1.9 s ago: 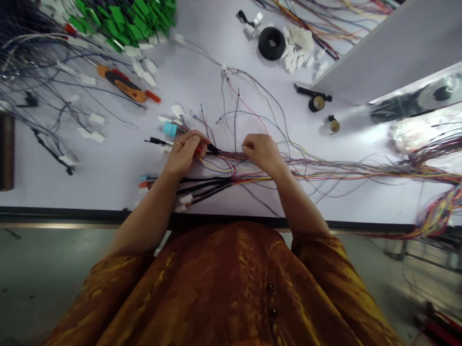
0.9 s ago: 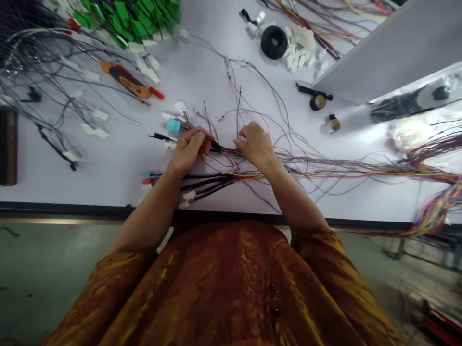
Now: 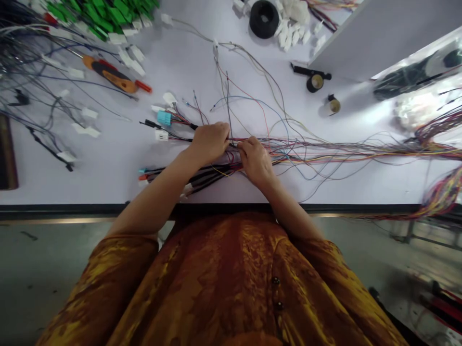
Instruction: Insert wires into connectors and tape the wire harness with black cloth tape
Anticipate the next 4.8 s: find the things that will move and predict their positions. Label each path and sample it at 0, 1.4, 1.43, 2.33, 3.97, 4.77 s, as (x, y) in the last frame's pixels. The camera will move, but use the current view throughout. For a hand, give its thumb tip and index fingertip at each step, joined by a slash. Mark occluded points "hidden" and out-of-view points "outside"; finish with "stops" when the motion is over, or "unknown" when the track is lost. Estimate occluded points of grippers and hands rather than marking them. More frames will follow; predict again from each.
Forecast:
multicoloured wire harness: (235, 154) (244, 151) (244, 150) (259, 147) (274, 144) (261, 147)
left hand: (226, 142)/(226, 140) (224, 139)/(227, 139) (224, 139)/(227, 139) (171, 104)/(186, 106) (170, 107)/(187, 110) (172, 106)/(180, 105)

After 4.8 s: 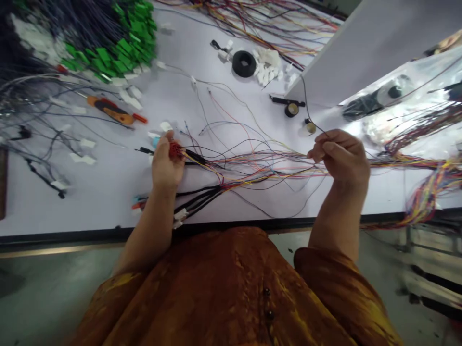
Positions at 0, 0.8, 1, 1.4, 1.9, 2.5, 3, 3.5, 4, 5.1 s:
multicoloured wire harness: (245, 168) (218, 175) (219, 173) (217, 176) (240, 170) (235, 172) (236, 171) (235, 170) (246, 169) (242, 170)
round red connector: (175, 150) (186, 170) (188, 175) (197, 172) (179, 159) (179, 160) (182, 161) (171, 157) (170, 157) (174, 154)
left hand: (164, 135)/(172, 134) (189, 149)/(202, 145) (193, 149)/(202, 170) (203, 156)/(208, 171) (170, 137)/(184, 149) (163, 136)/(182, 142) (173, 141)/(188, 145) (170, 136)/(178, 138) (170, 143)/(176, 138) (169, 142)/(175, 138)
right hand: (317, 143)/(313, 141) (232, 175)/(229, 181) (236, 174)/(227, 167) (202, 152)/(198, 143) (173, 133)/(175, 137) (187, 161)/(194, 168) (188, 164)/(194, 169) (249, 151)/(246, 156) (274, 168)/(270, 166) (316, 155)/(309, 170)

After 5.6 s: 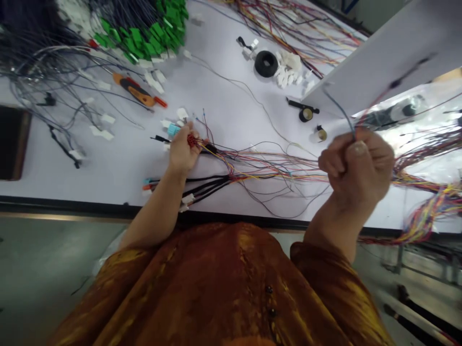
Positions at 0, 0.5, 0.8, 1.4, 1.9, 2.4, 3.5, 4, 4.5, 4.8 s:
multicoloured wire harness: (249, 165) (240, 165) (240, 165) (255, 164) (255, 165) (254, 165) (259, 167) (259, 168) (259, 167) (263, 168)
round red connector: (192, 140) (191, 140) (190, 140) (189, 140) (190, 138) (192, 140) (200, 144) (197, 145) (202, 144) (175, 138)
right hand: (356, 141)/(340, 149) (174, 108)/(171, 119) (210, 110)/(207, 121) (204, 144)/(205, 146) (204, 142)/(206, 145) (205, 146)/(207, 150) (208, 141)/(207, 146) (206, 144)/(208, 153) (207, 144)/(207, 152) (215, 159)/(210, 158)

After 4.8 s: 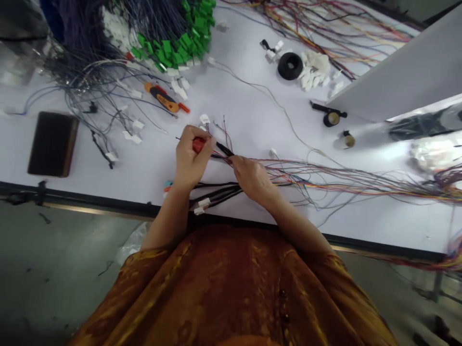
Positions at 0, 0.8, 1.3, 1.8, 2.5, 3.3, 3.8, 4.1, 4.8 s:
multicoloured wire harness: (282, 175) (271, 175) stops
round red connector: (198, 145) (197, 157) stops
white connector with thin pale wires: (212, 61) (212, 61) (212, 61) (239, 67) (292, 159) (214, 69) (196, 107) (212, 104) (215, 107)
left hand: (217, 140)/(209, 141) (256, 157)/(255, 144) (244, 137)/(244, 135) (288, 139)/(281, 139) (314, 151)/(311, 154) (219, 54)/(230, 48) (200, 88)/(201, 87) (219, 87)/(216, 87) (218, 96)/(224, 95)
right hand: (233, 164)/(228, 163) (271, 153)/(267, 156) (323, 146)/(319, 147) (354, 129)/(361, 136) (428, 161)/(430, 163) (341, 171)/(333, 173) (345, 116)/(342, 116) (353, 118)/(350, 116) (228, 130)/(224, 131)

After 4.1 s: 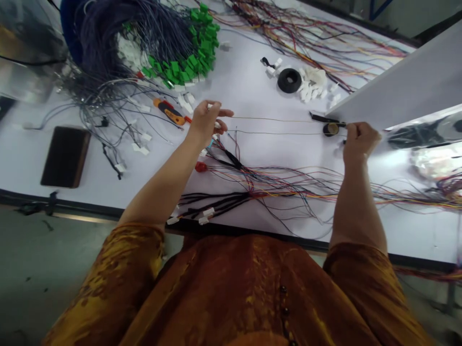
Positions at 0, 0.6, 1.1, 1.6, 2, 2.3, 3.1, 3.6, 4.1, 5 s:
multicoloured wire harness: (269, 185) (275, 184) (281, 185) stops
white connector with thin pale wires: (215, 115) (218, 117) (218, 135) (221, 142) (218, 143) (220, 147) (224, 150) stops
left hand: (223, 103)/(220, 103) (222, 111)/(228, 110) (229, 128)/(230, 132) (233, 139)/(231, 141) (228, 136)/(227, 139) (230, 140)/(229, 142) (231, 145)/(232, 145) stops
right hand: (352, 128)/(349, 126) (231, 142)/(227, 142) (242, 141)/(244, 147) (242, 141)/(240, 148) (239, 143)/(242, 153) (236, 145)/(238, 150) (237, 144)/(239, 155) (236, 148)/(238, 153) (236, 147)/(236, 154) (240, 146)/(237, 153)

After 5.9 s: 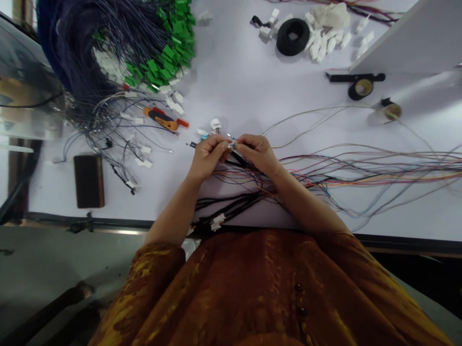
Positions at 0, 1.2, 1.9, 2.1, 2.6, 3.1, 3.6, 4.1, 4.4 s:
multicoloured wire harness: (297, 178) (297, 176) (298, 178) (298, 177) (296, 174) (313, 175) (317, 172) (297, 176) (301, 176)
white connector with thin pale wires: (230, 145) (230, 145) (231, 148) (220, 140) hidden hidden hidden (221, 139) (220, 142)
left hand: (230, 142)/(230, 144) (230, 143)/(227, 144) (232, 144)/(228, 147) (223, 134)/(223, 135) unknown
right hand: (235, 145)/(237, 152) (237, 145)/(240, 151) (234, 146)/(236, 151) (241, 140)/(239, 146) (223, 153)/(225, 153) (230, 142)/(233, 140) (257, 123)/(258, 132) (239, 138)/(236, 140) (234, 143)/(234, 148)

